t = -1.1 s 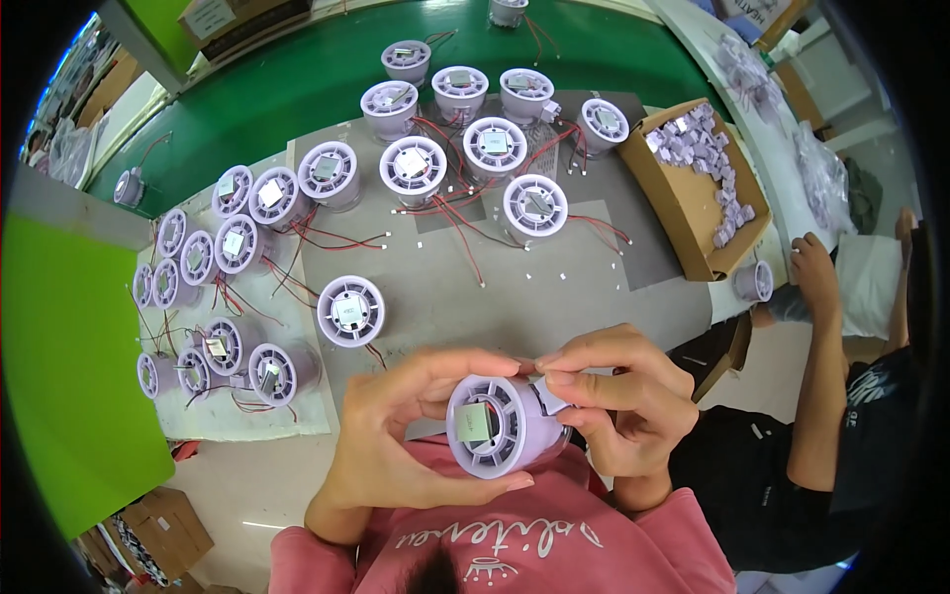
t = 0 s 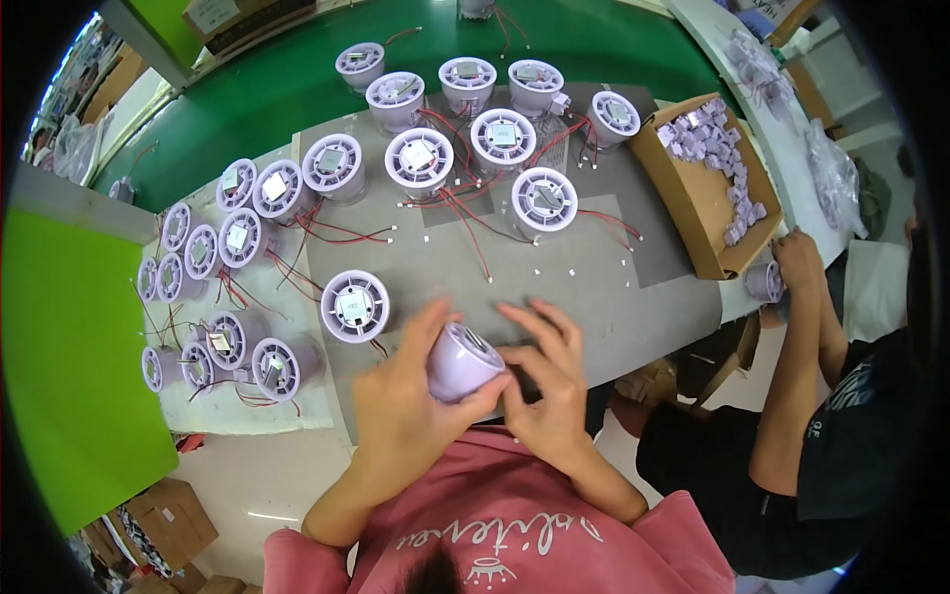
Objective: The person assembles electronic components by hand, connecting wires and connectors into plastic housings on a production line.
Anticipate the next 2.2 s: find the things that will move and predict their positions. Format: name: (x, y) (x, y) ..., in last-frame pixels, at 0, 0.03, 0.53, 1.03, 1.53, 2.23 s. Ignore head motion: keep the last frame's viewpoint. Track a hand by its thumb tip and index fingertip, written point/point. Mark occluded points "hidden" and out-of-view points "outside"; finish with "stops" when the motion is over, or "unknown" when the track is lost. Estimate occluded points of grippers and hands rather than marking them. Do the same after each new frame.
lavender round plastic housing with wires: (465, 364) (465, 366) (470, 360) (474, 355) (478, 349) (403, 387)
left hand: (494, 384)/(436, 295) (495, 386)/(444, 299) (493, 406)/(487, 363) (501, 395)/(488, 350) (503, 372)/(477, 316) (342, 462)/(405, 268)
right hand: (507, 365)/(499, 352) (517, 360)/(509, 347) (419, 369)/(422, 352) (448, 321)/(442, 322) (469, 295)/(457, 273) (469, 409)/(493, 371)

